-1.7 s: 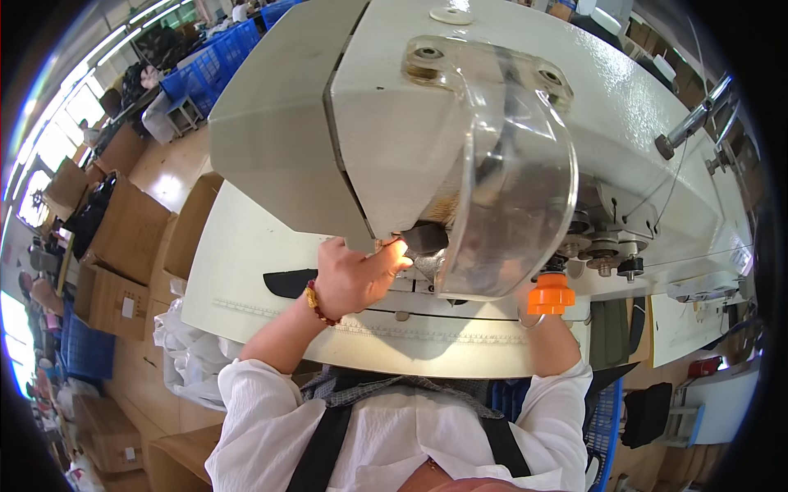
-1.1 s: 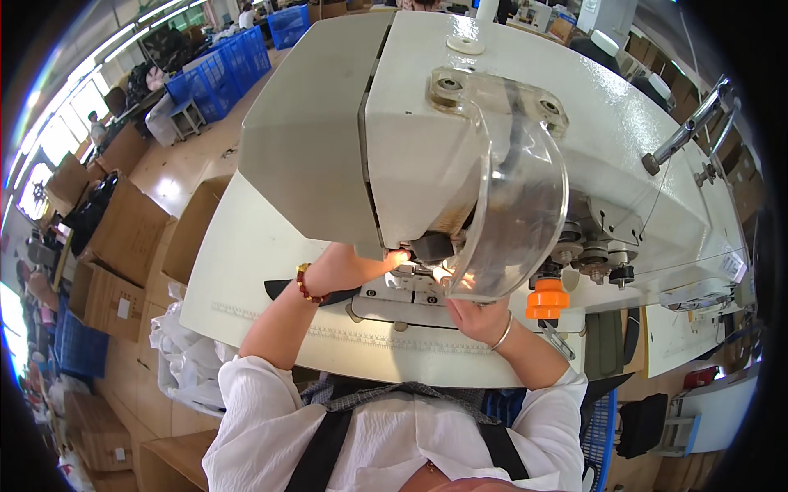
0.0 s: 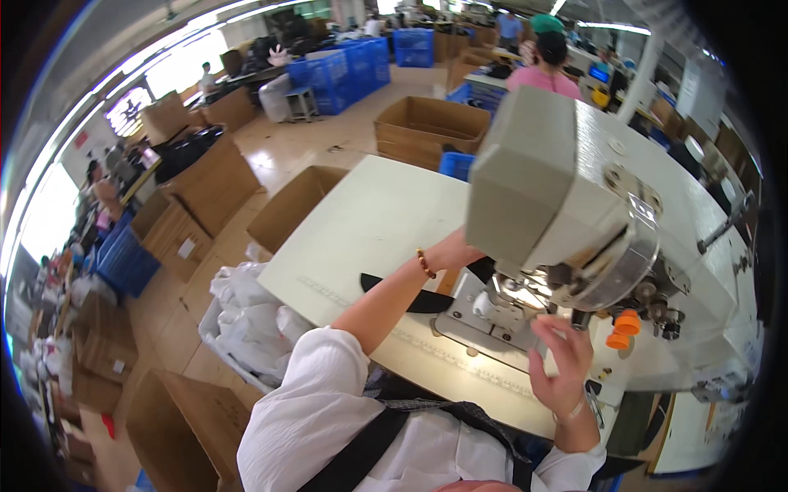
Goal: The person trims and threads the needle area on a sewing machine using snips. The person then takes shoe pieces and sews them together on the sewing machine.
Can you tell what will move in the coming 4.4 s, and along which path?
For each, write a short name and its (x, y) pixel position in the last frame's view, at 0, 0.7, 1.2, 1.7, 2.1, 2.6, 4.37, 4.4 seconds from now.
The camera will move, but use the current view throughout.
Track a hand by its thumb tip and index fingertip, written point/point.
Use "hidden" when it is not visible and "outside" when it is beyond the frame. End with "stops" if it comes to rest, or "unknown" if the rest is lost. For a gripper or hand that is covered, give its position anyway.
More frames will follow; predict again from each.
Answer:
black shoe piece with cut-out: (483, 267) (379, 186) (379, 194) stops
left hand: (493, 259)/(496, 241) (377, 197)/(377, 183) (486, 273)/(486, 264) (522, 279)/(514, 276) (515, 272)/(509, 271) stops

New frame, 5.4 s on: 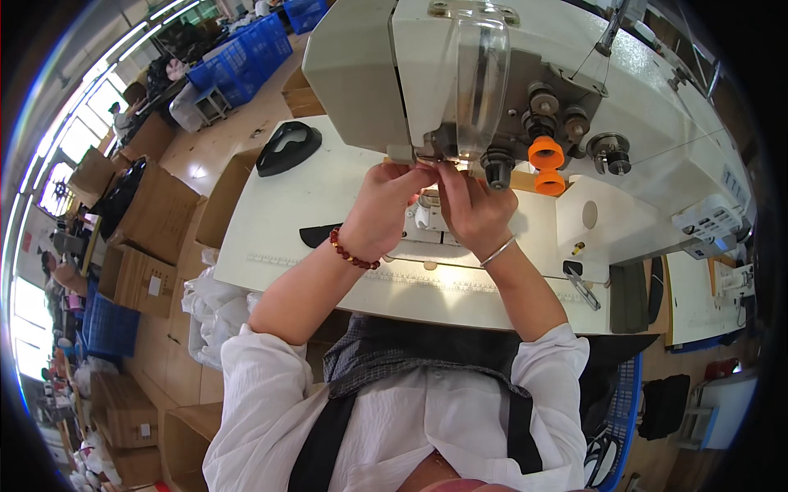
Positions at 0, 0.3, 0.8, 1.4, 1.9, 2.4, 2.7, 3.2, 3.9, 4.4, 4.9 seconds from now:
metal thread snips: (582, 289) (582, 289) (582, 289) (582, 289) (582, 289) (582, 289) (580, 283) (496, 240) (473, 223) (500, 209) (473, 215)
left hand: (430, 172)/(439, 174) (435, 189)/(435, 196) (436, 182)/(424, 159) (432, 171)/(426, 163) (412, 200)/(399, 199) (425, 208)/(443, 201) (420, 209)/(439, 204) (421, 207)/(434, 200) (428, 206)/(432, 197) (447, 196)/(443, 193) (452, 262)/(449, 257)
right hand: (443, 180)/(440, 157) (447, 194)/(442, 179) (457, 242)/(459, 241) (452, 251)/(455, 251) (462, 251)/(463, 251) (492, 261)/(493, 258) (582, 295)/(587, 286) (487, 249)/(500, 235) (471, 229)/(485, 222) (481, 197)/(475, 203) (449, 210)/(439, 207)

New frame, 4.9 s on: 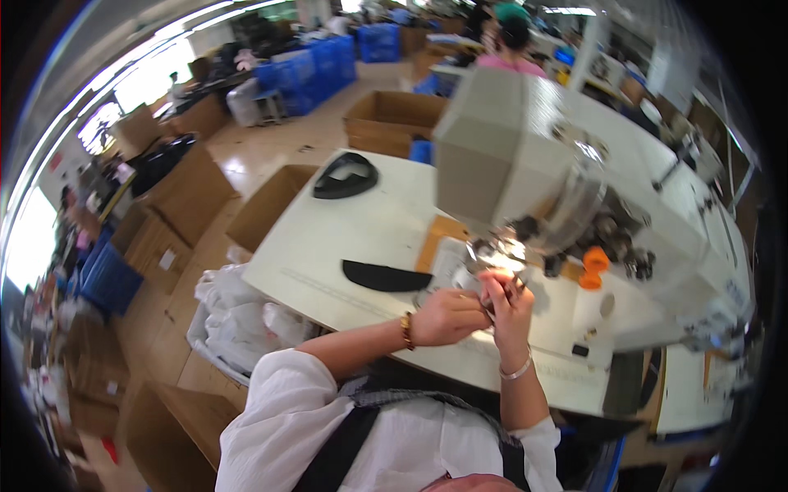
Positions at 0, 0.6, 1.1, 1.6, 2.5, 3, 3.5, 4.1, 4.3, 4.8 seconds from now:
metal thread snips: (513, 289) (519, 299) (521, 297) (513, 301) (512, 302) (517, 293) (509, 294) (514, 309) stops
left hand: (482, 325)/(480, 321) (499, 251)/(491, 218) (491, 245)/(489, 200) (479, 261)/(474, 245) (469, 276)/(478, 276) (467, 271)/(478, 268) (479, 257)/(482, 255) (482, 245)/(484, 242) stops
right hand: (491, 280)/(483, 274) (507, 288)/(502, 278) (508, 285)/(502, 277) (495, 288)/(488, 282) (491, 302)/(489, 303) (503, 301)/(525, 298) (493, 297)/(514, 296) (502, 312)/(519, 312) stops

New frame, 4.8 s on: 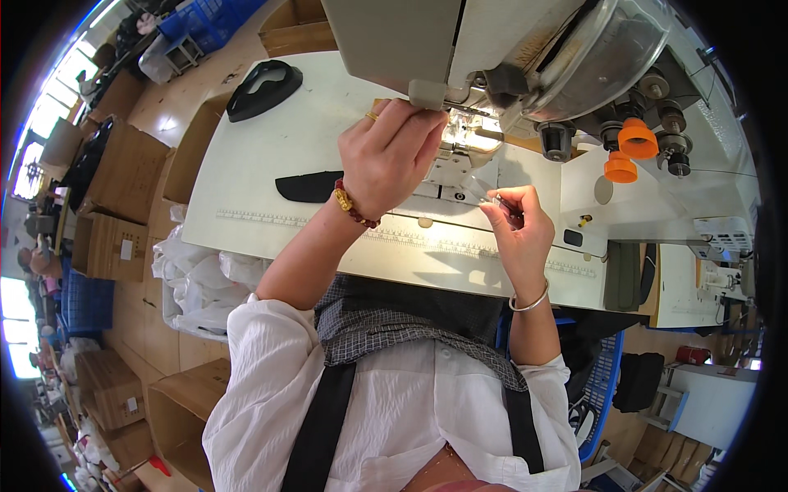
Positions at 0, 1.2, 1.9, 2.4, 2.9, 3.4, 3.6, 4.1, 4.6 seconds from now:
metal thread snips: (496, 202) (529, 150) (497, 150) (498, 146) (505, 150) (507, 175) (497, 172) (509, 154) (520, 168)
left hand: (436, 123)/(441, 116) (449, 116)/(451, 112) (447, 121)/(448, 116) (450, 122)/(450, 116) (453, 146)/(464, 135) (456, 158)/(464, 152) (457, 161)/(465, 158) (464, 150)/(463, 145) (453, 135)/(456, 121)
right hand: (480, 203)/(499, 200) (512, 131)/(515, 146) (472, 131)/(476, 119) (467, 134)/(475, 128) (482, 133)/(484, 128) (485, 149)/(483, 144) (481, 149)/(465, 133) (481, 150)/(480, 142) (491, 153)/(493, 144)

